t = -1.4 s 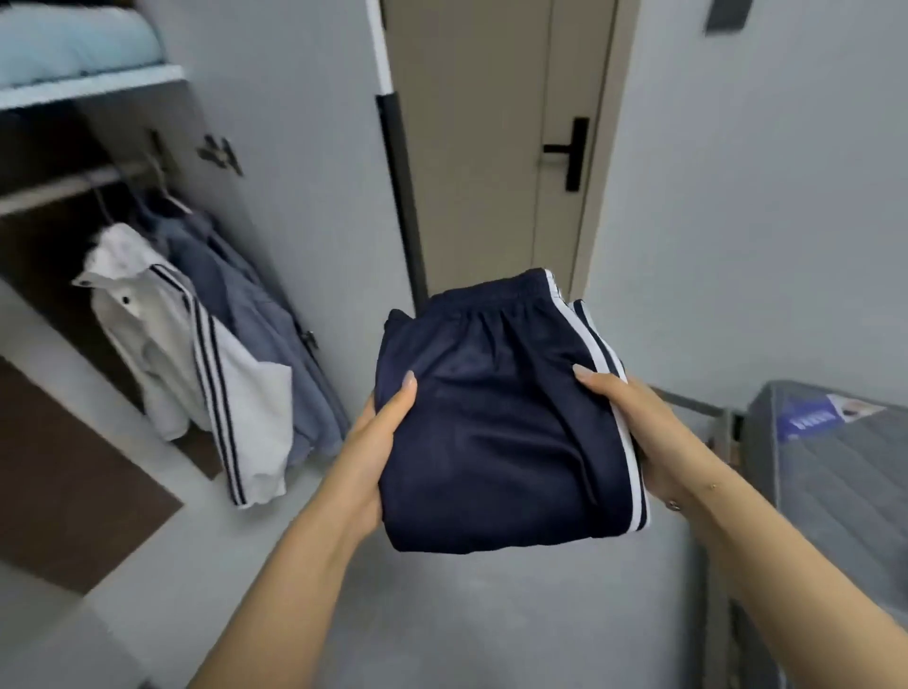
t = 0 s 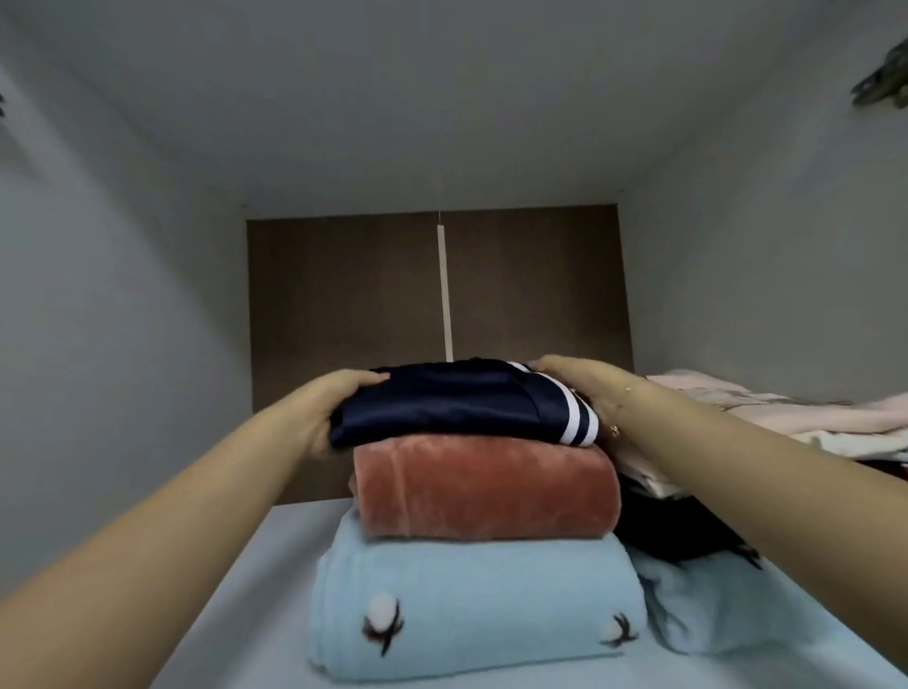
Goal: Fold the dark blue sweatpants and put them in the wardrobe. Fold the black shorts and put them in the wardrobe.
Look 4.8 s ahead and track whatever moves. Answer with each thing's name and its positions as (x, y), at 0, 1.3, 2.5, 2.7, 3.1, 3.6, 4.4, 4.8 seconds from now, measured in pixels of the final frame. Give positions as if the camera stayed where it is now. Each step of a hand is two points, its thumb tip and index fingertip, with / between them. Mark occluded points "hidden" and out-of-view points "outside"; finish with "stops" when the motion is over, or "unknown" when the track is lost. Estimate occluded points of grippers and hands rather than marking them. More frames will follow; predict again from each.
left hand: (396, 383)/(401, 399) (387, 316)/(362, 292) (418, 474)/(400, 405) outside/(556, 678) unknown
right hand: (525, 370)/(512, 381) (553, 338)/(553, 348) (609, 556)/(600, 438) unknown

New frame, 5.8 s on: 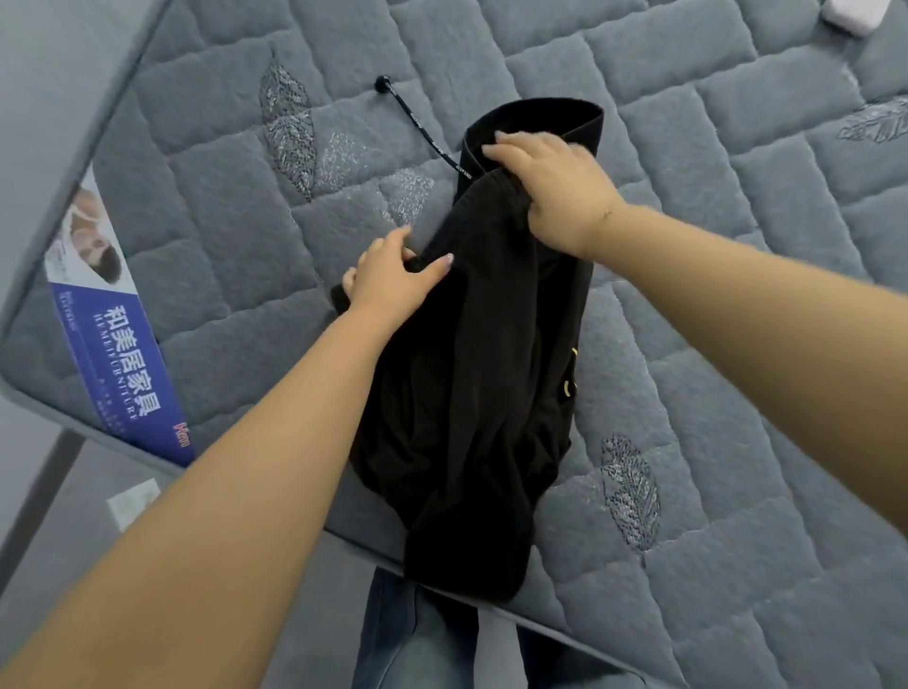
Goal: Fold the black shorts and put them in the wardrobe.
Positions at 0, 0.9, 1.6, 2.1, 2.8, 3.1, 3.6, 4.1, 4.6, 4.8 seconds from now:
black shorts with yellow print: (475, 355) hidden hidden hidden hidden outside (865, 476) (842, 450) (859, 444) (834, 441)

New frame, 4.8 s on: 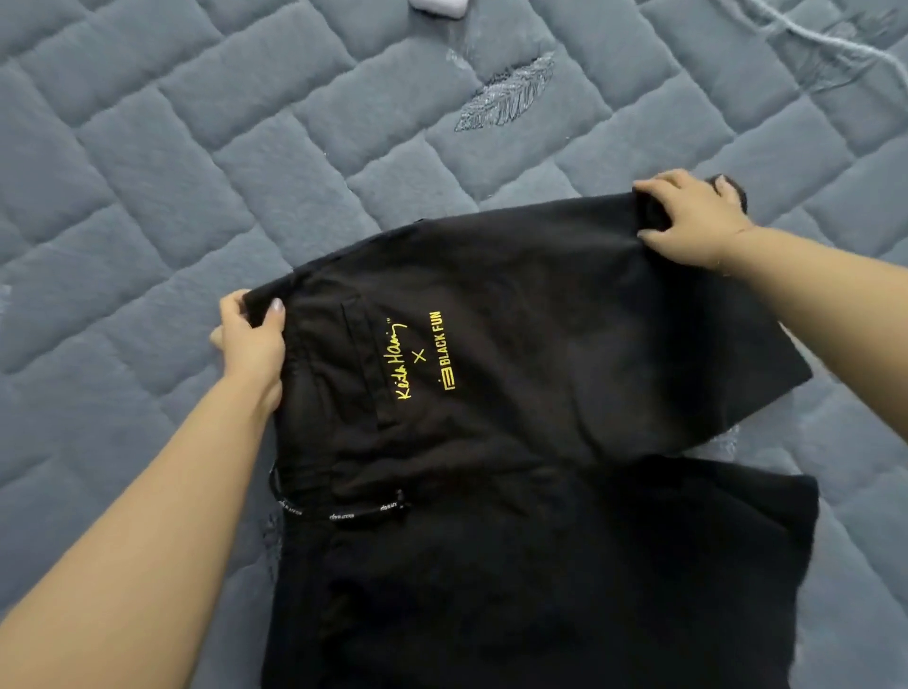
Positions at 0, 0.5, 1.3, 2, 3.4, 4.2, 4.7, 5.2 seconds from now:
black shorts with yellow print: (525, 455) (546, 504) (544, 624) (557, 624) (624, 637) (638, 619) (590, 653) (637, 667)
left hand: (273, 302)/(254, 293) (260, 321)/(240, 311) outside/(294, 686) outside/(442, 674) (665, 535)/(671, 508) (656, 477)/(638, 447) (647, 667)/(650, 629) (789, 595)/(771, 546)
right hand: (642, 229)/(642, 182) (755, 308)/(756, 297) outside outside (750, 556)/(743, 511) (778, 522)/(781, 491) (807, 667)/(792, 639) outside

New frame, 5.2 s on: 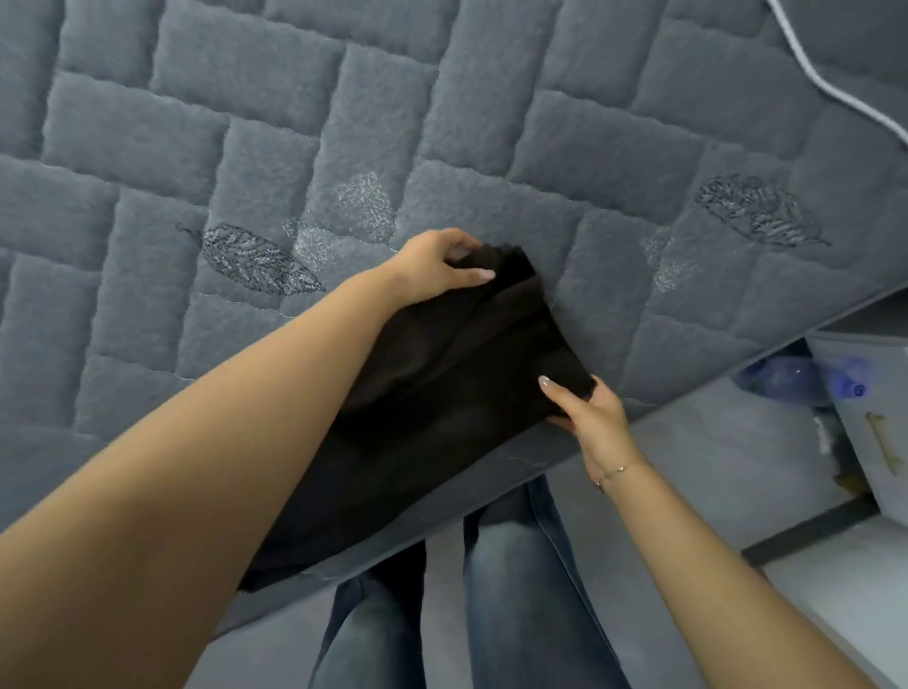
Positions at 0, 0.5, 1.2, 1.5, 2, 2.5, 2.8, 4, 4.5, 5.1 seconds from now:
black shorts with yellow print: (418, 412) (194, 561) (161, 545) (178, 531) (231, 493) (219, 508) (223, 544) hidden hidden hidden
left hand: (489, 275)/(478, 248) (198, 458)/(227, 435) (71, 570)/(58, 511) (171, 552)/(141, 546) (168, 538)/(132, 542) (251, 526)/(279, 535) (245, 593)/(254, 573) unknown
right hand: (540, 382)/(550, 372) (346, 586)/(349, 569) (215, 630)/(186, 585) (177, 536)/(140, 484) (227, 480)/(172, 461) (186, 474)/(197, 425) (191, 506)/(211, 469) unknown

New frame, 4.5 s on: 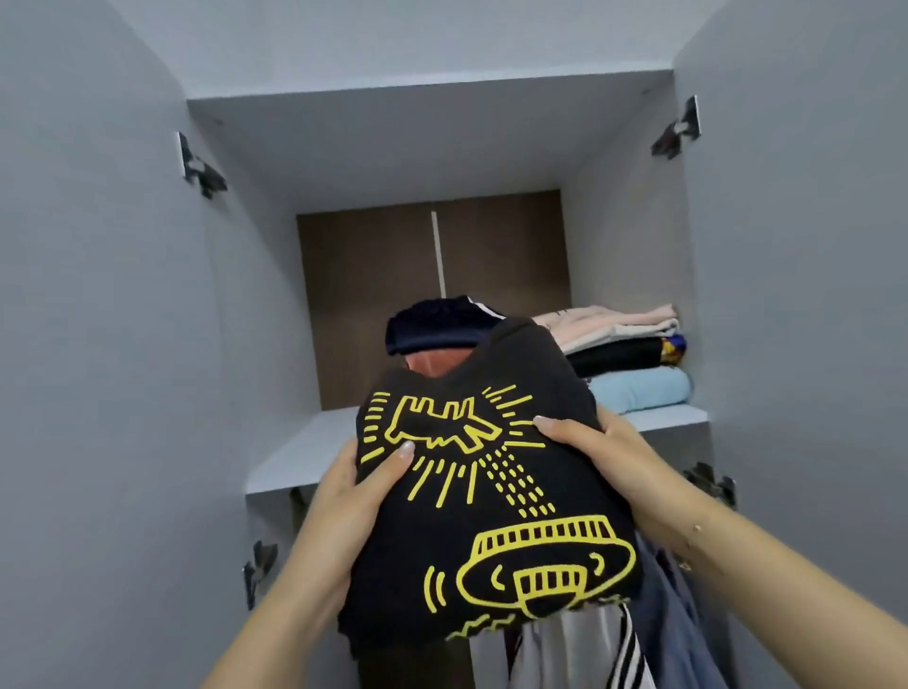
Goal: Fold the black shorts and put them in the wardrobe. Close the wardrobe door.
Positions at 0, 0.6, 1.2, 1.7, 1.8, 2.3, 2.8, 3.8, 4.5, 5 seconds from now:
black shorts with yellow print: (490, 490) (444, 263) (452, 315) (446, 318) (449, 317) (457, 315) stops
white wardrobe door with black handle: (809, 327) (809, 327) (809, 327) (809, 327) (809, 327) (809, 327) (809, 327) (901, 492) (760, 503) (731, 493)
plain white wardrobe door: (106, 355) (106, 355) (106, 355) (106, 355) (106, 355) (106, 355) (106, 355) (106, 355) (47, 632) (297, 517)
left hand: (418, 448)/(413, 433) (406, 241)/(393, 246) (421, 308)/(425, 312) (405, 318)/(405, 320) (400, 331)/(391, 323) (525, 468)/(514, 419) (826, 646)/(778, 551) outside outside (403, 633)/(370, 513)
right hand: (536, 424)/(537, 414) (467, 230)/(471, 243) (478, 295)/(479, 301) (466, 324)/(469, 310) (481, 343)/(483, 316) (631, 464)/(622, 409) outside (684, 649)/(710, 513) (390, 672)/(371, 535) (568, 545)/(567, 446)

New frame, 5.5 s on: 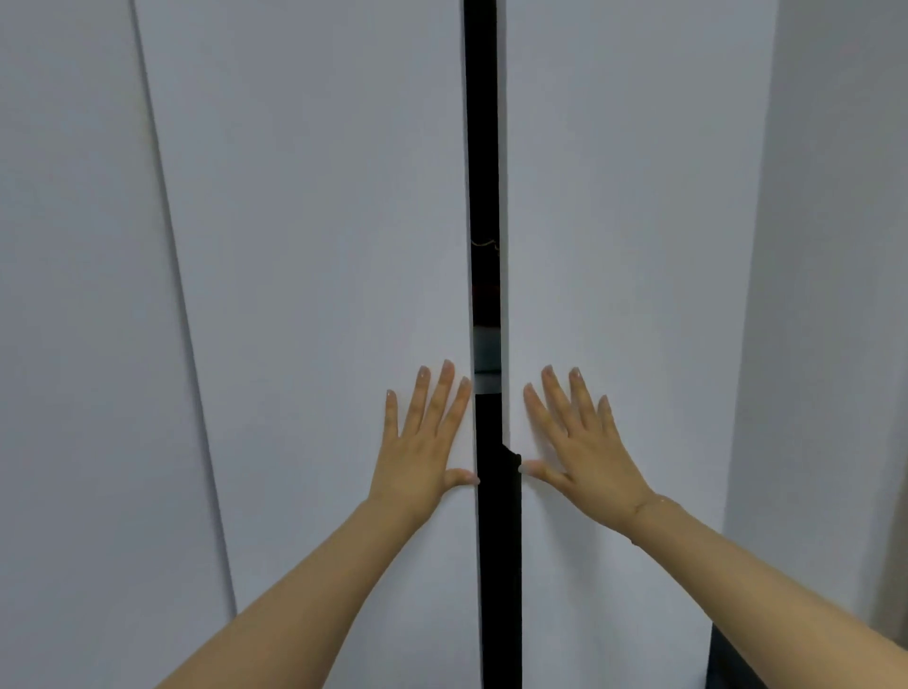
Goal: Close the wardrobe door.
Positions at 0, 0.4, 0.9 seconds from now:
left hand: (484, 474)/(455, 378) (468, 433)/(460, 365) (455, 431)/(457, 365)
right hand: (519, 461)/(533, 386) (497, 436)/(504, 384) (491, 422)/(500, 375)

